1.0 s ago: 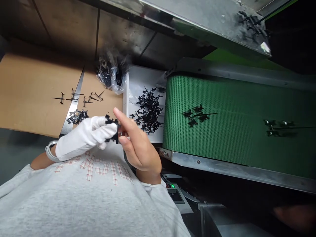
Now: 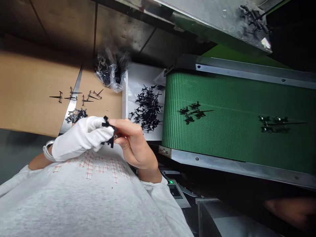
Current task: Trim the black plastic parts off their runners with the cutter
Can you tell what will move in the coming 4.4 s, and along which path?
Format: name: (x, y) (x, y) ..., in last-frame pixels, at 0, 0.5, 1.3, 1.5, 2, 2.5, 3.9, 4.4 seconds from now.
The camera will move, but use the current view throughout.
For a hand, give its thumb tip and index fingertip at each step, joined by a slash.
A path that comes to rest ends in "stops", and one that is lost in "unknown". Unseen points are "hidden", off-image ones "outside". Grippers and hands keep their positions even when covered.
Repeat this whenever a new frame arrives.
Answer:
small black plastic part: (110, 131) (109, 133) (109, 135) (109, 133) (98, 124) hidden (110, 131) (108, 130)
slim metal cutter: (118, 134) (118, 137) (119, 138) (127, 131) (111, 136) (117, 134) (119, 132) (117, 135)
left hand: (115, 128)/(100, 140) (117, 130)/(101, 143) (122, 131)/(100, 143) (118, 131)/(100, 141) (108, 122)/(104, 134) unknown
right hand: (116, 142)/(108, 120) (116, 147)/(108, 123) (119, 146)/(110, 125) (123, 139)/(122, 128) (107, 124)/(107, 124) (117, 129)/(113, 124) (110, 152)/(113, 131) (106, 146)/(111, 132)

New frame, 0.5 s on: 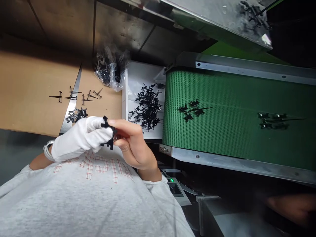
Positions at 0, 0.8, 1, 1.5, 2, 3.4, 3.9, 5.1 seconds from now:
small black plastic part: (109, 132) (109, 133) (109, 131) (99, 123) hidden (110, 130) (108, 129) (106, 128)
slim metal cutter: (118, 136) (119, 136) (127, 130) (111, 135) (117, 133) (119, 131) (117, 133) (121, 127)
left hand: (117, 128)/(101, 142) (122, 130)/(101, 142) (118, 129)/(100, 140) (108, 121)/(104, 133) unknown
right hand: (116, 145)/(108, 122) (119, 145)/(110, 124) (123, 138)/(122, 127) (107, 123)/(107, 123) (117, 128)/(113, 123) (111, 150)/(113, 130) (106, 145)/(111, 131) (112, 144)/(111, 131)

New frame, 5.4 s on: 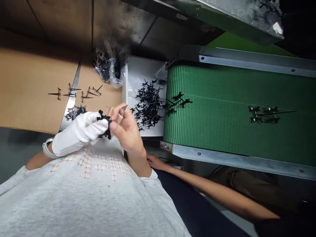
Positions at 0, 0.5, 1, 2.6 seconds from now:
slim metal cutter: (121, 114) (124, 121) (138, 117) hidden
left hand: (114, 123)/(102, 131) (75, 107)/(72, 111) (80, 115)/(74, 117) unknown
right hand: (108, 125)/(112, 121) (120, 111)/(124, 113) (132, 114)/(131, 115) (143, 104)/(151, 96)

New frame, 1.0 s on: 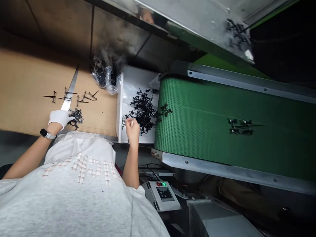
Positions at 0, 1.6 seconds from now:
right hand: (126, 120)/(125, 121) (137, 111)/(144, 103)

